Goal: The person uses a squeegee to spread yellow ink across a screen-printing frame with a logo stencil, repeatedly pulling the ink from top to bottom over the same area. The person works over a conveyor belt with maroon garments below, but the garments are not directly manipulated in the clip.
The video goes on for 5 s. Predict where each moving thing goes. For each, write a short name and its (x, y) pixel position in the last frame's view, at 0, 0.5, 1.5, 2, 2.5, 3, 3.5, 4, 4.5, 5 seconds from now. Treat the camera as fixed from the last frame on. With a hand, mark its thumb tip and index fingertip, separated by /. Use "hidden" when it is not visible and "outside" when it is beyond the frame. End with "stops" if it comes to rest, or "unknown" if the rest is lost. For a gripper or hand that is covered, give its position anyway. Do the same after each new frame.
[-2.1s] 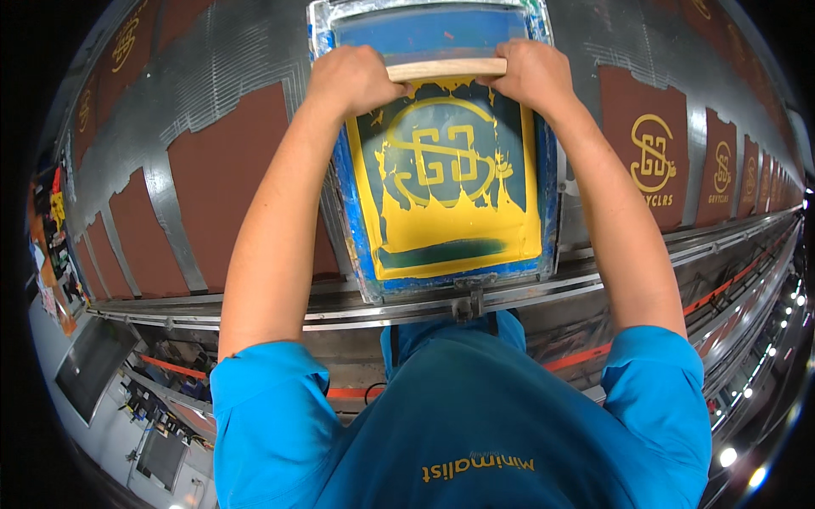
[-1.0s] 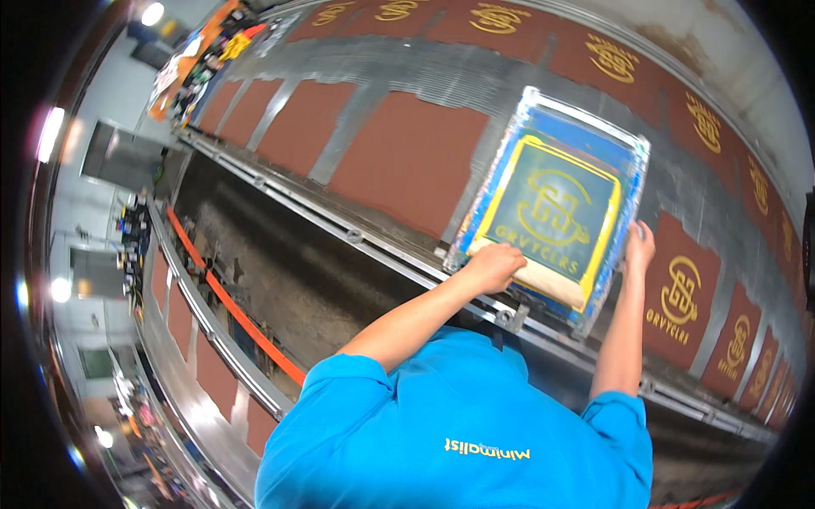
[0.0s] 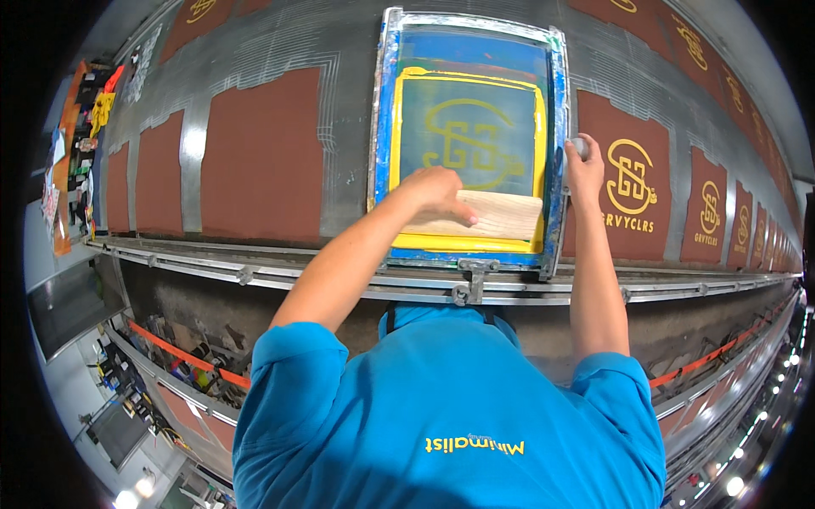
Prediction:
wooden squeegee: (474, 214) (489, 87) (477, 205) (486, 141) (485, 96) (472, 247) (487, 232) (329, 209) (296, 211) (289, 102)
blue screen-printing frame with logo stencil: (469, 140) (476, 146) (480, 151) (480, 151) (480, 151) (480, 151) (476, 139) (338, 142) (303, 151) (297, 152)
left hand: (474, 225)/(447, 205) (479, 94)/(464, 82) (439, 213)/(440, 189) (465, 156)/(438, 145) (459, 109)/(436, 96) (436, 253)/(433, 234) (465, 240)/(460, 227) (328, 219)/(314, 199) (289, 222)/(287, 205) (285, 115)/(283, 99)
right hand: (567, 143)/(578, 135) (568, 152)/(582, 145) (520, 209)/(518, 205) (522, 156)/(534, 148) (511, 110)/(528, 99) (509, 248)/(518, 248) (568, 138)/(578, 129) (437, 119)/(451, 110) (377, 133)/(401, 123) (371, 137)/(397, 129)

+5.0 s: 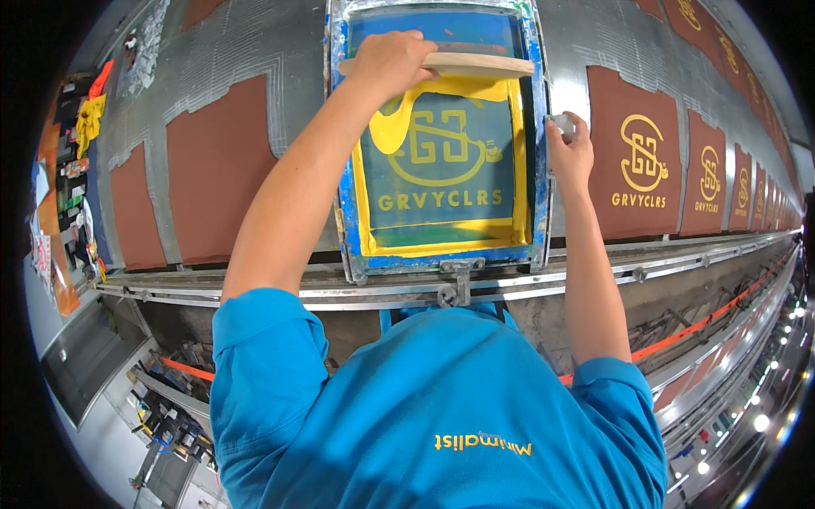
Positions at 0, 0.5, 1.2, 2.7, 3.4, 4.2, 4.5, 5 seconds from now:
wooden squeegee: (442, 65) (441, 64) (444, 235) (445, 240) (335, 221) (243, 213) (223, 119) (227, 111)
blue screen-printing frame with logo stencil: (439, 134) (442, 132) (442, 132) (442, 132) (327, 134) (244, 153) (246, 155) (218, 172)
left hand: (440, 83)/(426, 60) (406, 80)/(379, 70) (407, 252)/(398, 224) (417, 263)/(404, 235) (342, 232)/(318, 217) (244, 218)/(238, 206) (226, 132)/(219, 116) (211, 135)/(203, 132)
right hand: (549, 123)/(566, 116) (482, 76)/(491, 60) (498, 230)/(494, 222) (492, 227)/(506, 201) (470, 84)/(482, 72) (325, 122)/(342, 106) (324, 129)/(341, 112) (243, 111)/(254, 82)

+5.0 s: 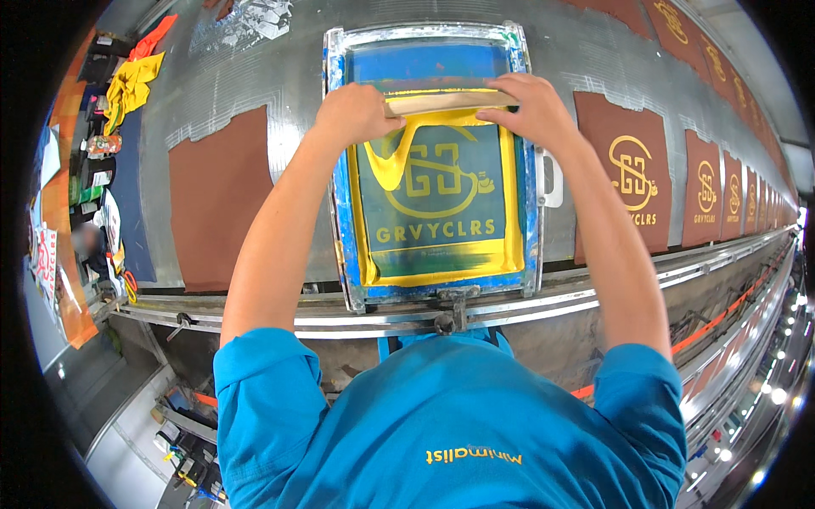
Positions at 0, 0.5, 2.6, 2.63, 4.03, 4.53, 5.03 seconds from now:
wooden squeegee: (442, 102) (435, 136) (444, 264) (444, 265) (224, 221) (224, 143) (217, 154)
blue screen-printing frame with logo stencil: (436, 165) (436, 165) (440, 176) (437, 174) (210, 210) (176, 217) (176, 217)
left hand: (400, 125)/(372, 119) (402, 159)/(380, 142) (428, 284)/(436, 263) (429, 283)/(438, 264) (221, 237)/(215, 212) (203, 164)/(198, 156) (201, 175)/(194, 164)
right hand: (486, 110)/(499, 82) (487, 141)/(484, 127) (542, 148)/(559, 134) (541, 145)/(557, 131) (305, 168)/(326, 146) (257, 155)/(273, 119) (248, 151)/(256, 139)

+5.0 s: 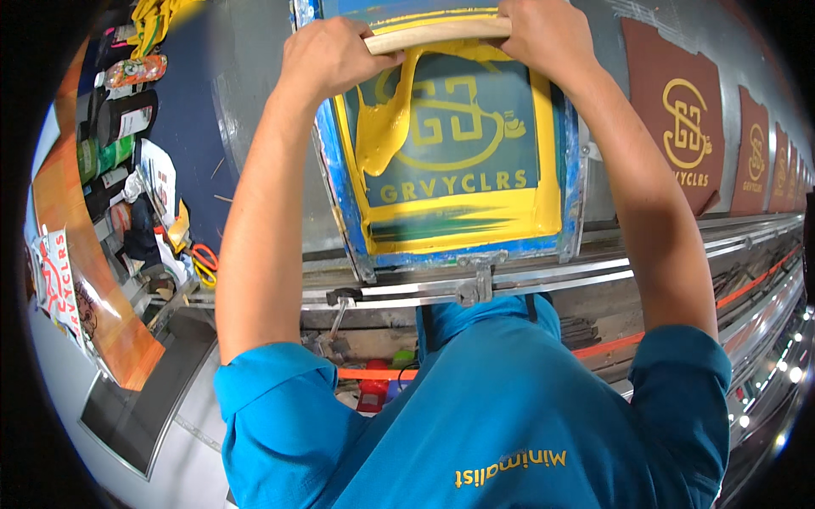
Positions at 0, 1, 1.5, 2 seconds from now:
wooden squeegee: (433, 33) (437, 13) (441, 57) (458, 222)
left hand: (398, 59)/(364, 47) (398, 48)/(357, 44) (397, 84)/(366, 66) (424, 241)/(398, 220)
right hand: (498, 40)/(512, 28) (490, 29)/(510, 17) (498, 57)/(517, 49) (504, 224)/(517, 206)

